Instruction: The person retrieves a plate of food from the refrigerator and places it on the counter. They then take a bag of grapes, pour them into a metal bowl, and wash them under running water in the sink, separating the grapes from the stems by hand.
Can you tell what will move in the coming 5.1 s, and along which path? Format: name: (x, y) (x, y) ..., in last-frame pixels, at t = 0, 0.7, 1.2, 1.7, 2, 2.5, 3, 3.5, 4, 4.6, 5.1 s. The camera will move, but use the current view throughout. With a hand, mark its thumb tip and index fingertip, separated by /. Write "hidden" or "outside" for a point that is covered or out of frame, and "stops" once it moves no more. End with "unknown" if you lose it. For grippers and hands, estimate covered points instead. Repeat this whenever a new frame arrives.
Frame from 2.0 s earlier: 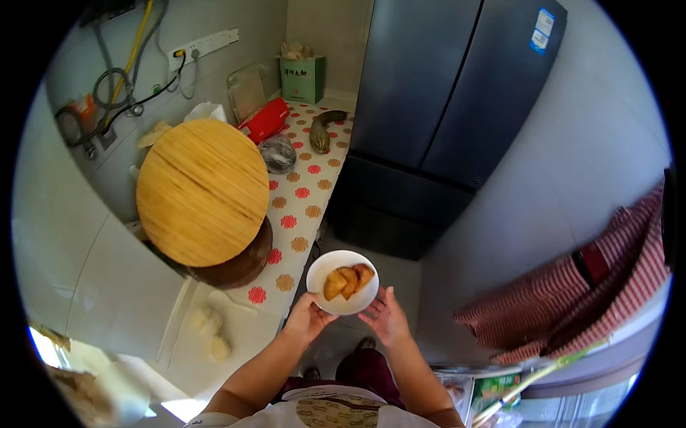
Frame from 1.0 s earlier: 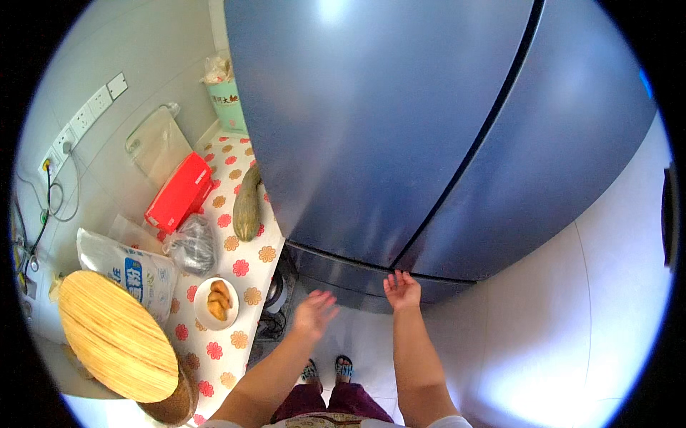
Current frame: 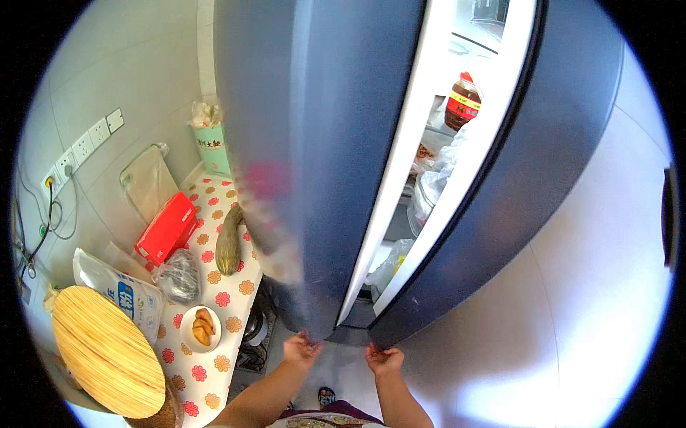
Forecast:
small white bowl of fried pieces: (200, 328) (200, 328) (200, 333) (308, 389) (374, 365) (377, 286) (350, 179) (343, 150) (343, 144) stops
dark blue left refrigerator door: (316, 160) (168, 230) (184, 199) (184, 199) (213, 180) (144, 137) (144, 137) (144, 137) (144, 137) (149, 167) (185, 154)
dark blue right refrigerator door: (525, 182) (552, 221) (571, 230) (576, 229) (576, 229) (576, 229) (576, 229) (576, 229) (576, 229) (576, 229) (584, 208)
left hand: (299, 337)/(301, 336) (213, 335)/(221, 337) (207, 346)/(212, 343) (285, 399)/(291, 392) (328, 344)/(304, 316) (349, 322)/(324, 286) (330, 183)/(323, 186) (326, 157)/(319, 157) (333, 200)/(326, 195) (129, 291)/(119, 283) (227, 333)/(197, 312)
right hand: (387, 348)/(384, 342) (452, 370)/(445, 364) (446, 369)/(440, 363) (350, 388)/(334, 374) (403, 373)/(393, 355) (405, 297)/(394, 284) (372, 185)/(364, 193) (350, 154)/(351, 159) (357, 186)/(362, 187) (529, 366)/(552, 358) (483, 346)/(524, 336)

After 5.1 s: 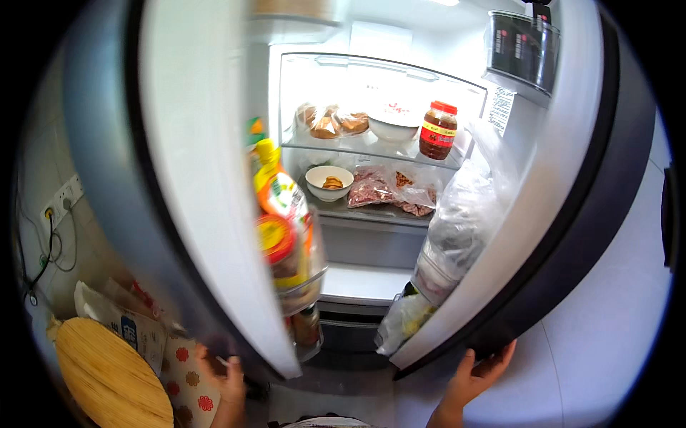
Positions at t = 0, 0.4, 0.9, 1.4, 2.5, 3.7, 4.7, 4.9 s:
dark blue left refrigerator door: (193, 198) (303, 185) (307, 161) (277, 242) hidden hidden hidden hidden
dark blue right refrigerator door: (557, 214) (472, 181) (452, 203) (366, 302) hidden hidden hidden hidden
left hand: (236, 359)/(207, 340) (349, 309)/(344, 294) (362, 282)/(357, 254) (312, 373)/(305, 348) unknown
right hand: (474, 353)/(512, 339) (405, 322)/(437, 301) (367, 283)/(395, 258) (298, 355)/(314, 324) unknown

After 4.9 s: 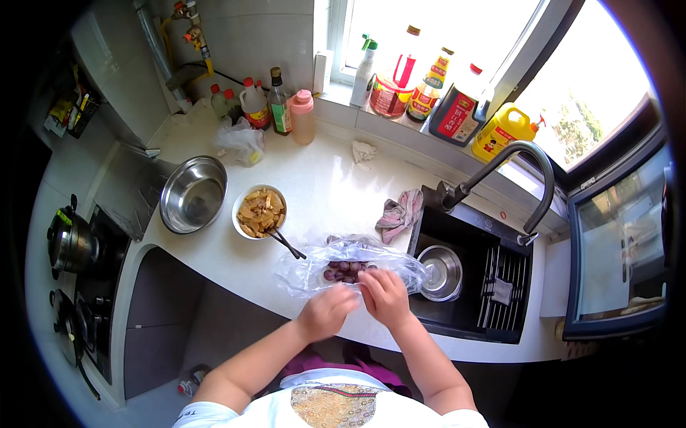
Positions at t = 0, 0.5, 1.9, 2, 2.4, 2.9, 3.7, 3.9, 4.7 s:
clear plastic grape bag: (349, 270) (355, 264) (319, 270) (319, 270) (323, 266) (325, 272) (221, 238) (209, 232) (180, 223)
bunch of purple grapes: (348, 271) (355, 264) (325, 273) (325, 273) (325, 273) (334, 274) (245, 252) stops
white bowl of stir-fried food: (259, 212) (259, 212) (261, 212) (268, 204) (281, 181) stops
pair of black chopsticks: (286, 244) (286, 244) (295, 247) (306, 237) (321, 191) stops
left hand: (344, 303)/(353, 297) (325, 252)/(318, 250) (251, 230)/(246, 224) (259, 225)/(254, 217) (307, 274)/(309, 269) (312, 284)/(320, 253) (238, 280)/(228, 238) (238, 282)/(226, 238) (247, 241)/(247, 243)
right hand: (367, 285)/(366, 273) (376, 289)/(369, 242) (335, 266)/(334, 256) (330, 262)/(329, 253) (353, 275)/(353, 264) (350, 296)/(354, 255) (263, 279)/(266, 233) (264, 278)/(265, 232) (267, 263)/(269, 260)

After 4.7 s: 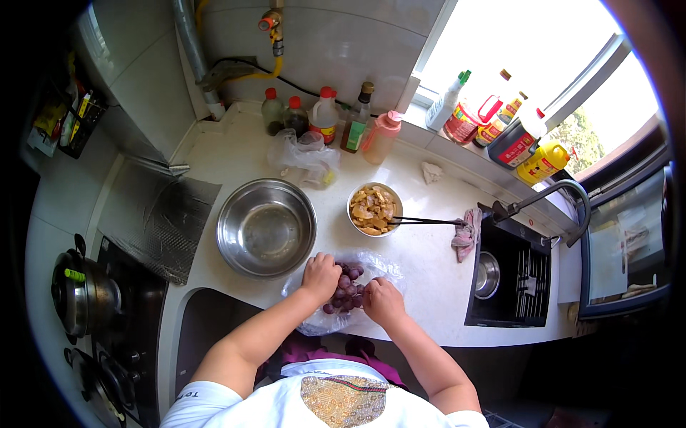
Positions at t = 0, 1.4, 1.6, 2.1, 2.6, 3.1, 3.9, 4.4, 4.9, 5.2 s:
clear plastic grape bag: (345, 292) (345, 292) (345, 292) (345, 292) (410, 320) (487, 390) (521, 425) outside outside outside
bunch of purple grapes: (346, 289) (274, 232) (273, 232) (263, 235) stops
left hand: (335, 273)/(334, 274) (250, 231)/(249, 232) (252, 229)/(247, 229) (297, 262)/(291, 253) (341, 318)/(323, 287) (432, 395)/(445, 376) (503, 408)/(487, 419) outside outside (474, 427)/(475, 424)
right hand: (368, 294)/(370, 291) (299, 215)/(297, 216) (294, 217)/(293, 216) (327, 252)/(333, 235) (407, 329)/(439, 316) (452, 383)/(455, 366) (485, 419)/(490, 418) outside outside outside

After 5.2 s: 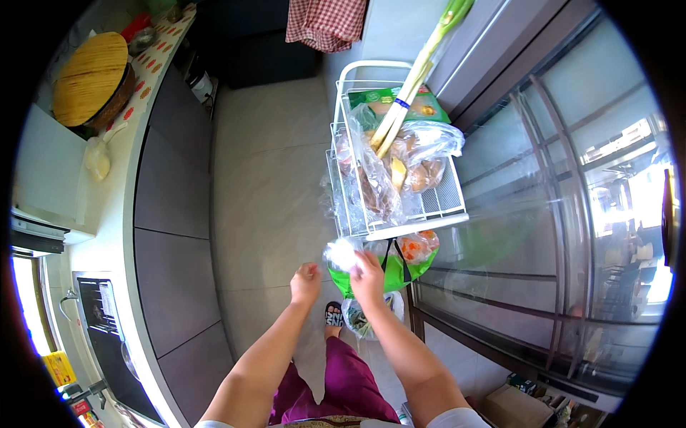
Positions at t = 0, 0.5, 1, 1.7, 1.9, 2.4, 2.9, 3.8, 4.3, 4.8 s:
green tote bag: (386, 265) (390, 270) (383, 267) (370, 270) (376, 273) (359, 273) (331, 300) stops
left hand: (319, 275)/(315, 266) (335, 274)/(333, 273) (337, 283)/(327, 278) (333, 257)/(329, 259) (334, 267)/(333, 267) (336, 271)/(331, 269) (237, 385)/(237, 377) outside outside outside
right hand: (355, 269)/(355, 254) (344, 276)/(346, 271) (351, 274)/(348, 263) (344, 264)/(341, 256) (349, 270)/(345, 266) (343, 266)/(341, 256) (239, 400)/(226, 389) outside outside (155, 422)/(159, 422)

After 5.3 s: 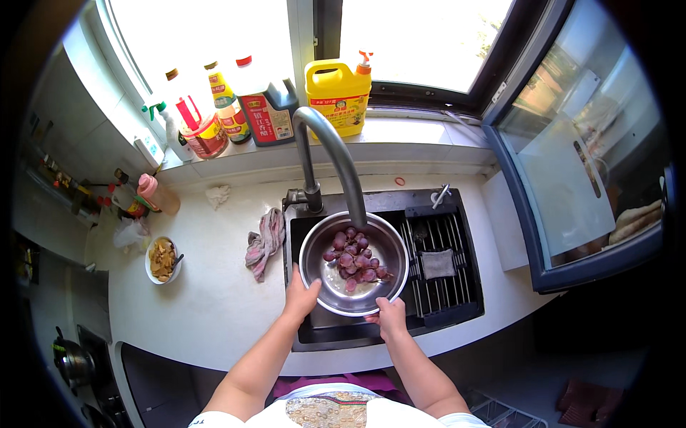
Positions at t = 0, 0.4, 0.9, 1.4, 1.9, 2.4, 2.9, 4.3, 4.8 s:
bunch of purple grapes: (356, 258) (354, 254) (354, 272) (349, 277) (343, 303) (349, 296) (358, 297) (362, 300) (341, 286)
large stainless steel bowl: (354, 263) (352, 257) (352, 274) (351, 283) (356, 293) (365, 286) (368, 290) (368, 294) (361, 287)
left hand: (316, 279)/(305, 263) (290, 226)/(281, 202) (320, 279)/(305, 269) (331, 311)/(334, 300) (335, 316)/(339, 304) (337, 311)/(341, 299) (340, 313)/(345, 299) (341, 317)/(347, 306) (338, 313)/(344, 300)
right hand: (379, 300)/(372, 298) (376, 295)/(372, 292) (377, 307)/(373, 304) (386, 284)/(409, 271) (337, 283)/(352, 267) (347, 269)/(353, 258) (359, 267)/(358, 261) (365, 268)/(374, 259) (344, 298)/(341, 264)

